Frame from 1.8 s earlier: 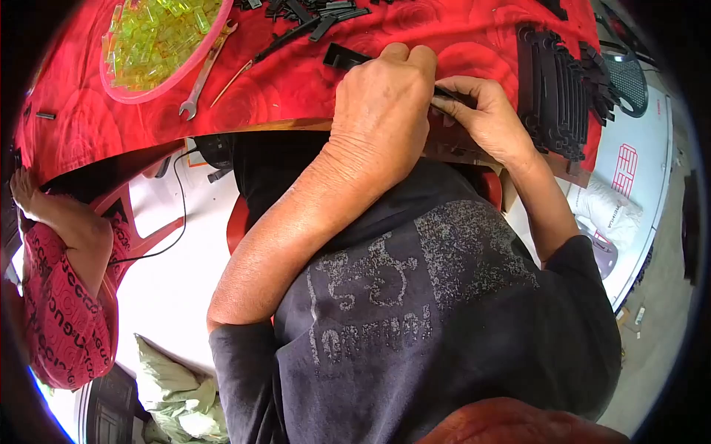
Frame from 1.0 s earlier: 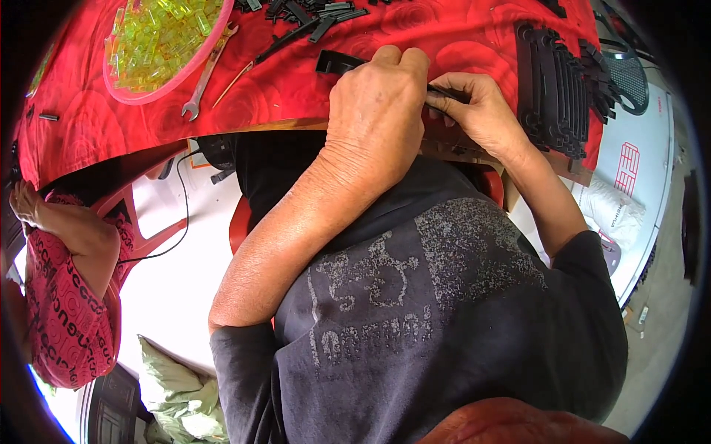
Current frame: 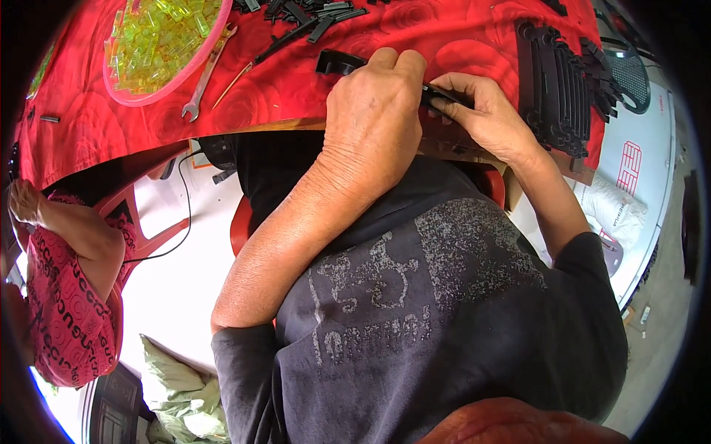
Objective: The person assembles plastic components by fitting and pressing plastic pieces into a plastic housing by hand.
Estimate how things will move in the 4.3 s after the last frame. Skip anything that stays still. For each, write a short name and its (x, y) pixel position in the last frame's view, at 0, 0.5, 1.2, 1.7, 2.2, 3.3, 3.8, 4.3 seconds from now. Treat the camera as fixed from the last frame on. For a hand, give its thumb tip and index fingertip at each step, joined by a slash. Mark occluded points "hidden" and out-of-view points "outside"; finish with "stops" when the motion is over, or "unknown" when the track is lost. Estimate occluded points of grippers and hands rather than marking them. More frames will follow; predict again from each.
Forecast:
left hand: (406, 88)/(404, 82) (410, 89)/(406, 81) (405, 92)/(400, 71) (402, 101)/(405, 92) (409, 115)/(418, 94) (439, 147)/(438, 109) (434, 145)/(427, 108) (436, 137)/(428, 105)

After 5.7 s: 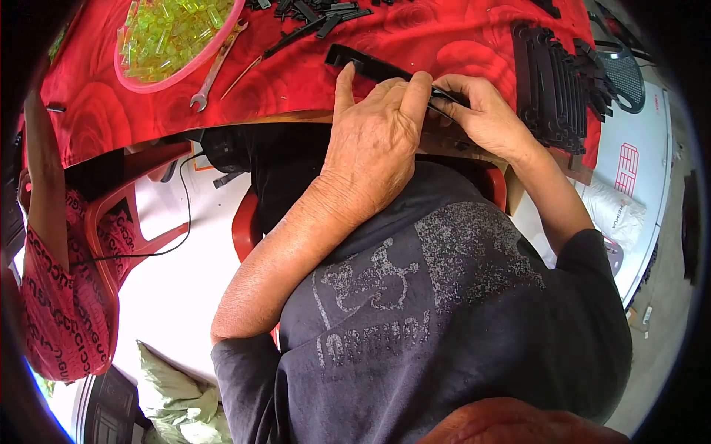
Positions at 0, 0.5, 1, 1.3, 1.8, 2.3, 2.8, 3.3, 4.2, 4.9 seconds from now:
long black plastic housing: (402, 81) (405, 96) (405, 85) (414, 75) (421, 68) (431, 90) (434, 91) (440, 93) (449, 109) (435, 113)
left hand: (403, 120)/(422, 77) (396, 122)/(421, 79) (363, 94)/(359, 78) (417, 86)/(387, 62) (421, 72)/(396, 53) (427, 93)/(413, 75) (432, 98)/(427, 113) (439, 95)/(444, 123) (428, 98)/(428, 117) (416, 100)/(407, 96)
right hand: (432, 102)/(423, 95) (422, 107)/(412, 98) (406, 96)/(414, 99) (410, 80)/(412, 74) (422, 86)/(427, 48) (468, 37)/(425, 30) (476, 38)/(429, 32) (481, 47)/(437, 46) (500, 62)/(456, 66) (483, 71)/(453, 70)

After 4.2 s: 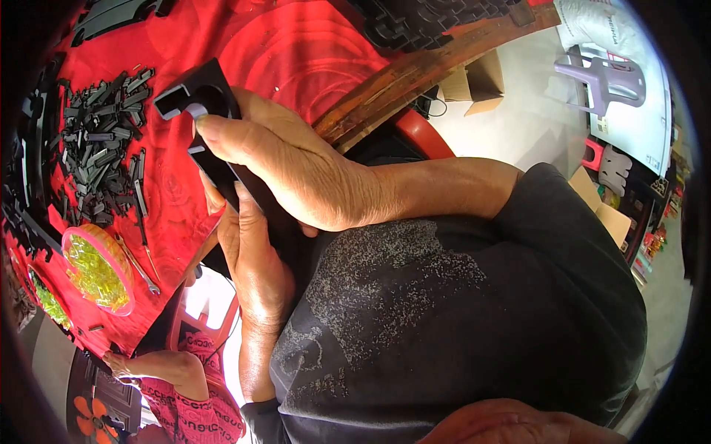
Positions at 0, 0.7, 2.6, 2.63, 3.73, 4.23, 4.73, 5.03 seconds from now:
long black plastic housing: (247, 186) (246, 195) (248, 195) (248, 194) (241, 200) (253, 194) (279, 167) (284, 161)
left hand: (231, 185)/(268, 165) (227, 195)/(240, 160) (242, 201)/(251, 173) (243, 201)/(253, 174) (239, 195)/(228, 166) (247, 197)/(279, 185) (287, 179)/(301, 185) (291, 174)/(304, 180)
right hand: (197, 125)/(198, 162) (209, 147)/(204, 165) (212, 129)/(216, 178) (213, 128)/(217, 180) (209, 153)/(203, 171) (220, 123)/(214, 160) (267, 72)/(241, 112) (277, 61)/(244, 107)

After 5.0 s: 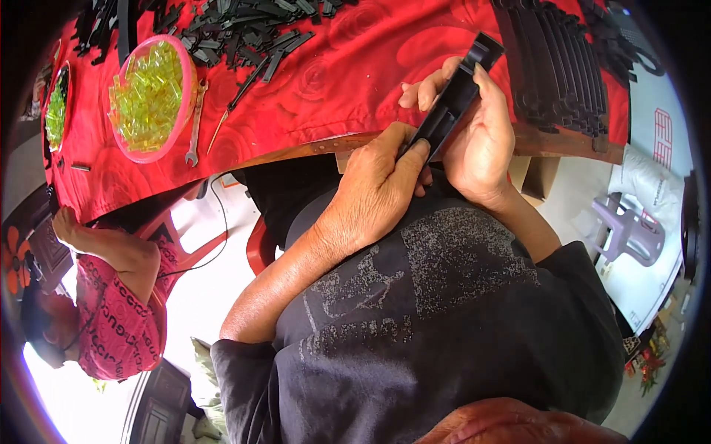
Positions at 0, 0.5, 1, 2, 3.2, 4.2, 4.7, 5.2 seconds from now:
long black plastic housing: (432, 130) (444, 127) (444, 120) (420, 121) (411, 129) stops
left hand: (424, 144)/(421, 157) (435, 138)/(433, 161) (435, 125)/(437, 164) (414, 124)/(427, 173) (401, 154)/(410, 150) (401, 152)/(413, 150) (400, 146)/(418, 161) (399, 147)/(417, 166)
right hand: (487, 69)/(445, 74) (495, 66)/(452, 81) (492, 62)/(436, 64) (446, 63)/(401, 96) (436, 44)/(402, 87) (439, 45)/(399, 81) (431, 46)/(395, 86) (433, 50)/(388, 83)

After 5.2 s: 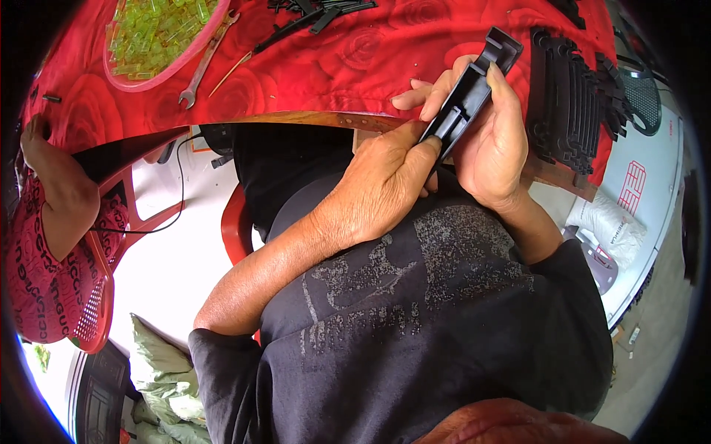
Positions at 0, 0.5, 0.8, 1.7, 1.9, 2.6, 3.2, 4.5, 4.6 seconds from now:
left hand: (432, 141)/(436, 163) (439, 131)/(444, 154) (445, 127)/(448, 149) (435, 115)/(447, 137) (436, 117)/(447, 144) (441, 117)/(443, 148) (431, 120)/(441, 152) (454, 117)/(451, 141) (454, 116)/(451, 140)
right hand: (499, 66)/(446, 78) (495, 66)/(446, 92) (495, 67)/(445, 94) (490, 64)/(424, 81) (490, 66)/(427, 80) (494, 66)/(438, 86) (485, 69)/(406, 88) (499, 58)/(450, 78) (499, 58)/(450, 78)

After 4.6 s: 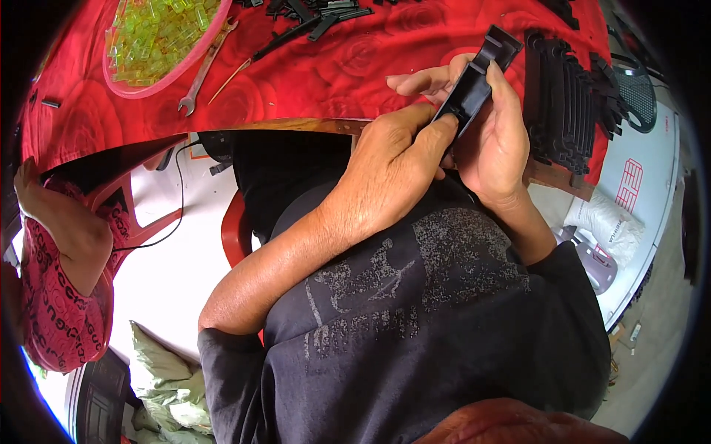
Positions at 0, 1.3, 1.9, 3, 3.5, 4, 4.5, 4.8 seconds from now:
long black plastic housing: (451, 123) (454, 146) (452, 152) (402, 125) (399, 101) (390, 99) (396, 83) (404, 83)
left hand: (450, 121)/(447, 145) (450, 152)/(451, 159) (450, 158)/(449, 156) (383, 135)/(391, 99) (365, 69)/(320, 32) (363, 42)/(323, 11) (393, 93)/(362, 50) (403, 97)/(385, 65)
right hand: (493, 62)/(446, 83) (496, 120)/(477, 105) (492, 131)/(469, 124) (441, 126)/(452, 123) (406, 109)/(416, 118) (412, 92)/(375, 109) (422, 79)/(381, 79) (431, 80)/(390, 67)

